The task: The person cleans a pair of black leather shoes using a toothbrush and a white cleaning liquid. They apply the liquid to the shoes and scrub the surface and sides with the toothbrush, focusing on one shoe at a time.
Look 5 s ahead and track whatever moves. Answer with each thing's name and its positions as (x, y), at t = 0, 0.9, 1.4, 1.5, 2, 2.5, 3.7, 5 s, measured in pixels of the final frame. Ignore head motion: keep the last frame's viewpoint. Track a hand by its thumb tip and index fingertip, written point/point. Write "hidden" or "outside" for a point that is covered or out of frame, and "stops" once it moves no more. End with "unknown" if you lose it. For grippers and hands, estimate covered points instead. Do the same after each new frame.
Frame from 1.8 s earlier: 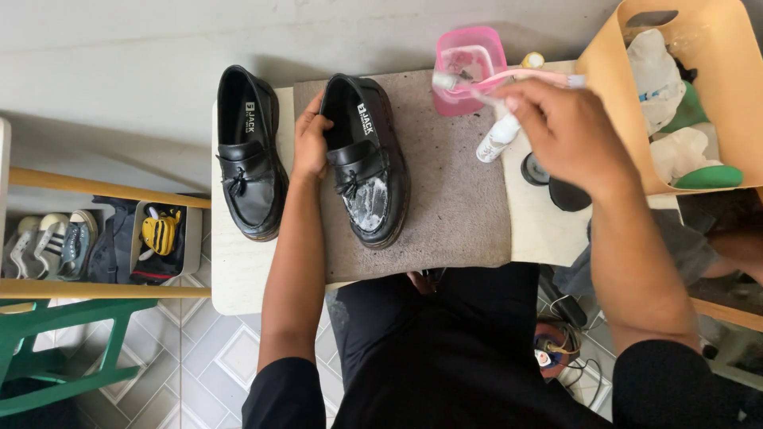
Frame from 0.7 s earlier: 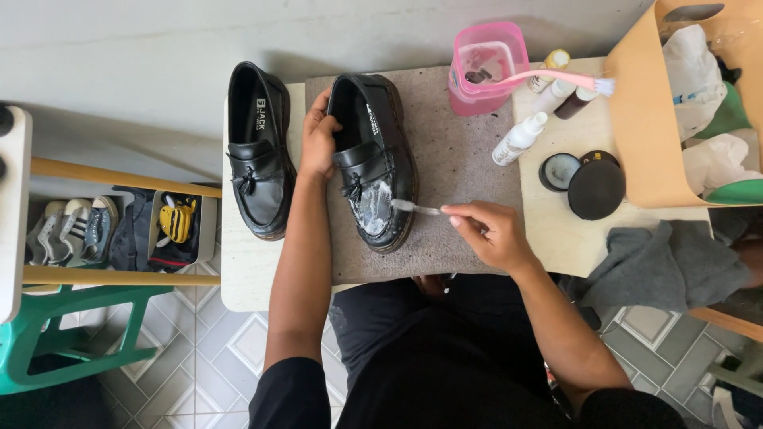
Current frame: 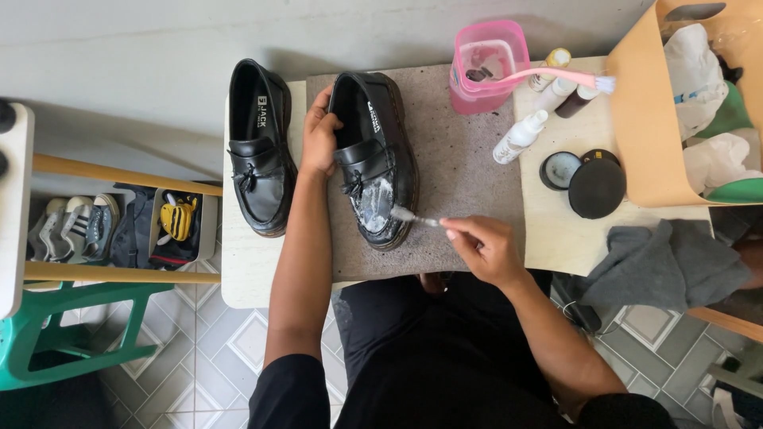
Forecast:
black leather tassel loafer: (373, 160) (373, 160) (373, 159) (374, 160) (372, 159) (368, 158) (368, 159) (391, 160)
clear toothbrush: (430, 222) (436, 189) (429, 190) (431, 171) (432, 185) (438, 173) (424, 160) (527, 55)
right hand: (450, 231)/(440, 223) (457, 191)/(448, 188) (450, 187)/(439, 187) (451, 173)/(442, 171) (451, 181)/(443, 183) (457, 177)/(448, 175) (443, 165)/(434, 167) (535, 64)/(536, 51)

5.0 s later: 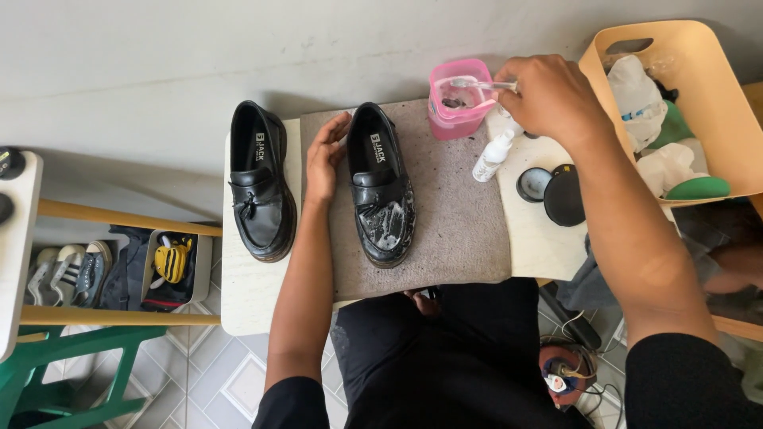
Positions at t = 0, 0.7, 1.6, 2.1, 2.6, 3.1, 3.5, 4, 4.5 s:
clear toothbrush: (491, 86) (511, 83) (472, 184) (426, 181) (415, 182) (405, 192) (386, 215) (416, 204) (434, 184)
left hand: (336, 147)/(346, 116) (341, 170)/(362, 158) (386, 200)/(368, 204) (356, 193)/(362, 193) (346, 193)/(359, 194) (336, 198)/(358, 194) (335, 202)/(359, 196) (359, 216)/(367, 199) (392, 224)/(390, 196)
right hand: (499, 93)/(498, 82) (537, 89)/(530, 101) (498, 209)/(486, 196) (443, 195)/(435, 184) (432, 196)/(426, 185) (420, 208)/(411, 196) (407, 227)/(396, 218) (434, 215)/(425, 204) (453, 199)/(446, 188)

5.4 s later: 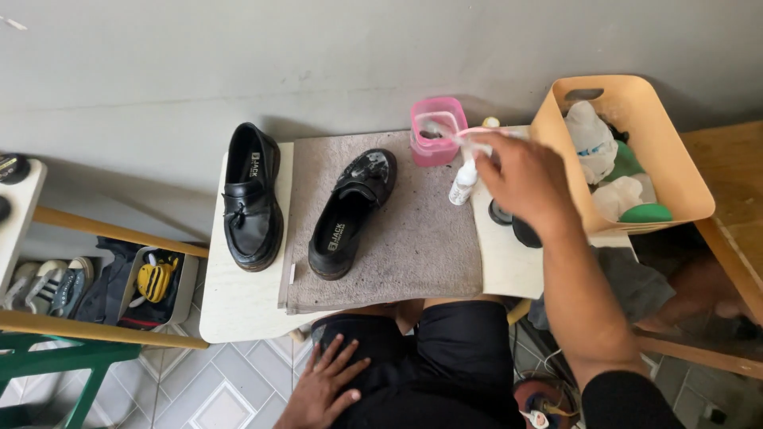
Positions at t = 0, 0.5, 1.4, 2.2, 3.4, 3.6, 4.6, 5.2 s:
black leather tassel loafer: (353, 212) (353, 212) (356, 201) (345, 185) (339, 190) stops
white spray bottle: (464, 181) (464, 181) (575, 216) (413, 189) (491, 170) (493, 161) (476, 145) (476, 145)
left hand: (360, 394)/(368, 360) (351, 425)/(378, 387) (354, 206)/(358, 209) (334, 198)/(354, 174) (328, 196)/(344, 173) stops
right hand: (481, 155)/(466, 139) (468, 117)/(473, 95) (576, 227)/(580, 195) (420, 213)/(406, 172) (479, 181)/(506, 157) (482, 170)/(508, 147) (461, 140)/(444, 131) (477, 154)/(479, 151)

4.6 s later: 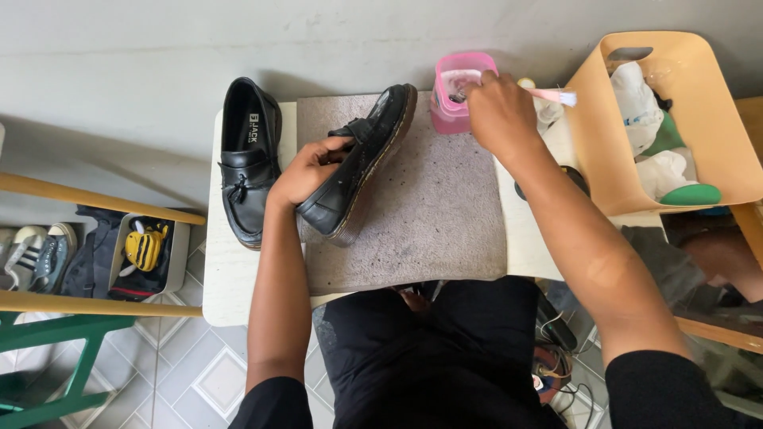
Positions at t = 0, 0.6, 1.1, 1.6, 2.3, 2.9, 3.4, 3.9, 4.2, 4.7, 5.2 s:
clear toothbrush: (470, 95) (495, 108) (492, 114) (393, 160) (371, 198) (359, 206) (364, 187) (357, 196) (349, 209) (357, 196) (379, 197)
right hand: (491, 103)/(470, 92) (513, 121)/(513, 117) (505, 129)/(505, 123) (419, 170)/(414, 178) (398, 196)/(398, 210) (388, 204)/(386, 220) (393, 196)/(389, 211) (385, 202)/(381, 216) (379, 213)/(375, 228) (385, 207)/(379, 220) (409, 196)/(407, 212)

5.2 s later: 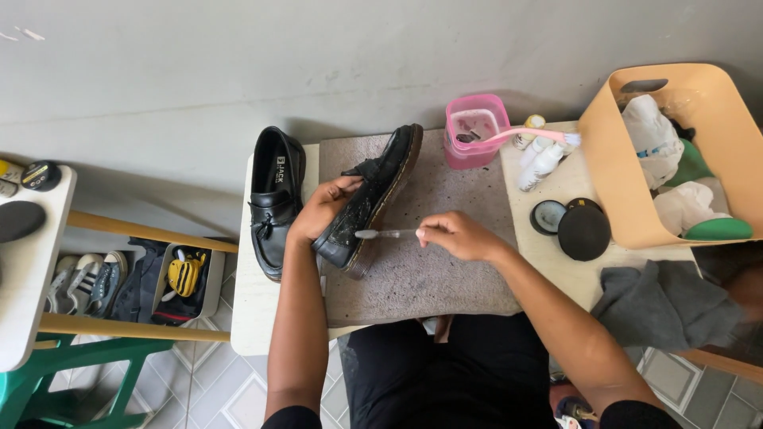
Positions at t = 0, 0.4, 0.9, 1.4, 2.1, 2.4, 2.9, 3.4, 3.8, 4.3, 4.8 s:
clear toothbrush: (395, 234) (403, 216) (402, 216) (403, 203) (403, 199) (404, 221) (396, 203) (384, 217) (376, 226) (375, 218) (393, 229)
left hand: (357, 200)/(372, 179) (358, 199)/(368, 180) (369, 195)/(382, 182) (363, 196)/(380, 189) (371, 198)/(380, 194) (375, 198)/(382, 191) (369, 197)/(376, 188) (376, 196)/(382, 184) stops
right hand: (424, 232)/(422, 248) (429, 216)/(431, 230) (426, 214)/(432, 229) (430, 205)/(432, 219) (431, 202)/(424, 208) (426, 214)/(420, 224) (423, 207)/(421, 222) (409, 216)/(409, 229) (403, 223)/(404, 235) (404, 216)/(406, 228) (418, 221)/(420, 234)

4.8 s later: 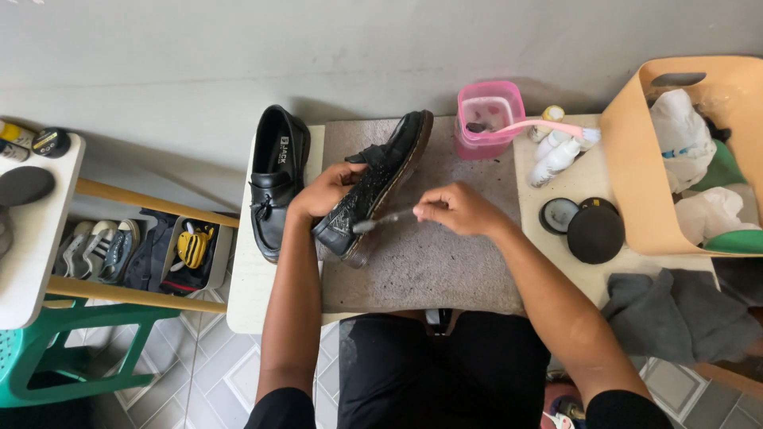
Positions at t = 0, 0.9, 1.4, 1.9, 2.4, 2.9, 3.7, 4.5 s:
clear toothbrush: (392, 217) (414, 173) (424, 156) (416, 188) (496, 114) (501, 109) (423, 166) (413, 180)
right hand: (419, 211)/(420, 224) (440, 179)/(441, 192) (448, 168)/(449, 189) (446, 193)/(453, 214) (514, 107)/(521, 120) (529, 110)/(546, 129) (445, 173)/(444, 183) (434, 189)/(432, 204)

